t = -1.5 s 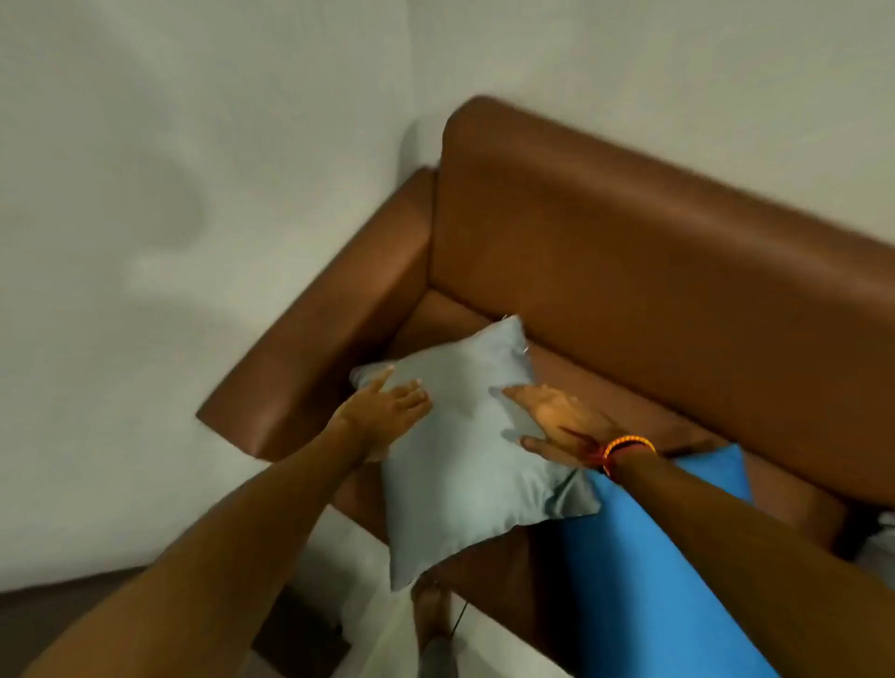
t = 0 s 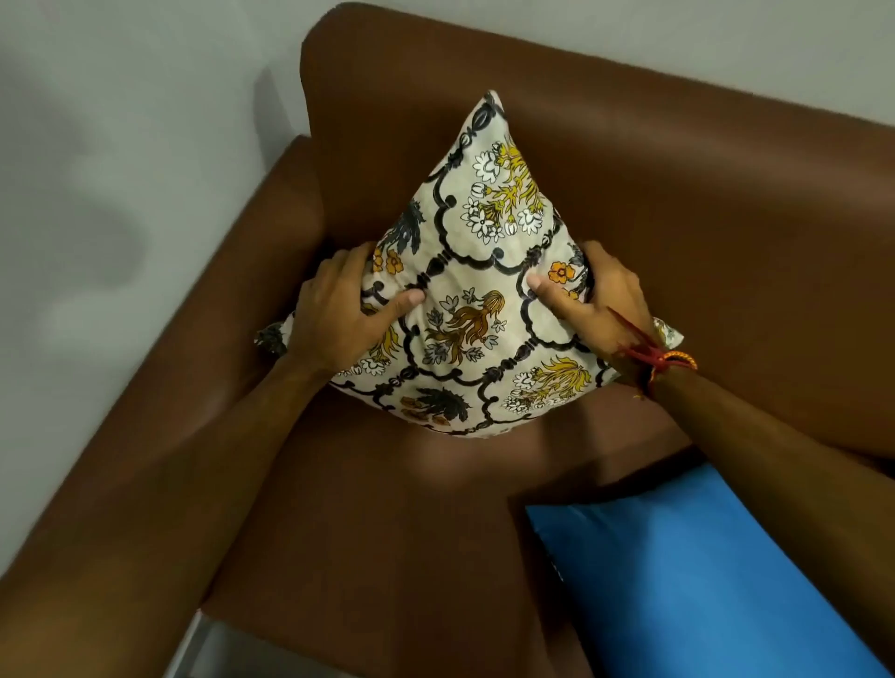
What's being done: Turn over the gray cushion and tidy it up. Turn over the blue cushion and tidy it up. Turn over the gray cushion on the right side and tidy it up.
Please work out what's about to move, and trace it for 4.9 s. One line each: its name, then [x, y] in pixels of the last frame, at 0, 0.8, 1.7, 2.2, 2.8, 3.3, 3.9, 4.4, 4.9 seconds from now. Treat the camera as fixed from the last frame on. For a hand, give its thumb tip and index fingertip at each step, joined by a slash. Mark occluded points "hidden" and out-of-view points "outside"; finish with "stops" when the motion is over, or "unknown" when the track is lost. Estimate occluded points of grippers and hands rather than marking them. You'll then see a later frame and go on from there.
gray-backed cream floral cushion: [468, 301] [443, 305] stops
blue cushion with fan pattern: [713, 594] [691, 614] [833, 385] [782, 377] [805, 392] [805, 392] [805, 392] [805, 392] [825, 393]
left hand: [419, 290]/[377, 251] [659, 658]/[703, 627] outside/[788, 336] [833, 366]/[744, 311] outside outside outside outside outside
right hand: [528, 274]/[559, 258] [763, 601]/[764, 519] outside outside outside outside outside outside outside

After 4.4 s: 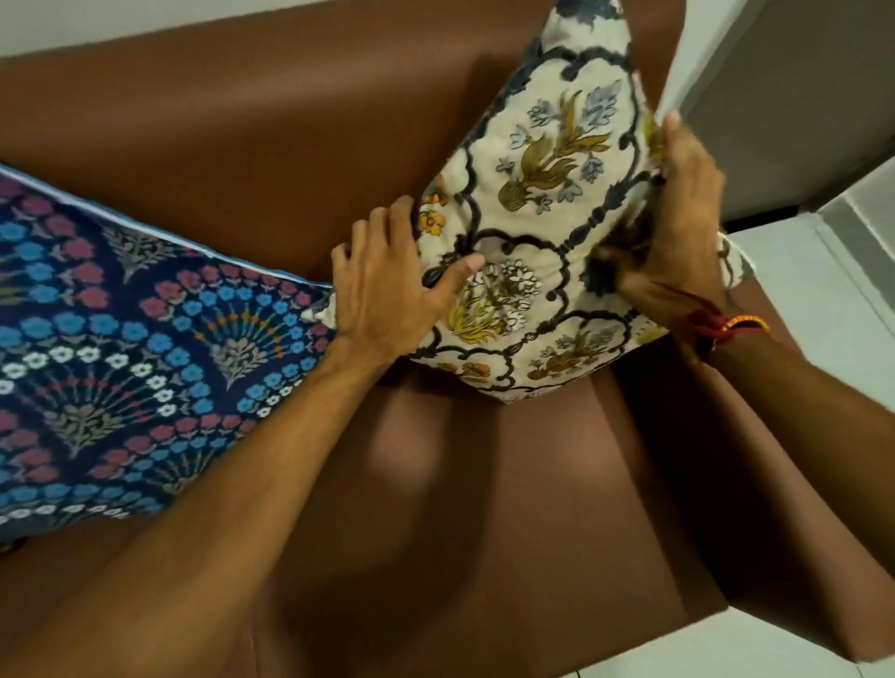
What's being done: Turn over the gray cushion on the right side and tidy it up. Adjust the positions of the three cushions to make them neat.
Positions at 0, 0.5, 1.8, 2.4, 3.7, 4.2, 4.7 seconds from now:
blue cushion with fan pattern: [105, 370] [113, 367] [94, 352] [118, 348] stops
gray-backed cream floral cushion: [538, 245] [560, 250] [560, 250] [560, 250] [560, 250] [560, 250] hidden
left hand: [479, 253]/[401, 205] [24, 242]/outside outside outside unknown
right hand: [596, 248]/[672, 132] [295, 390]/[272, 340] [188, 376]/[209, 273] [110, 302]/[137, 212] unknown

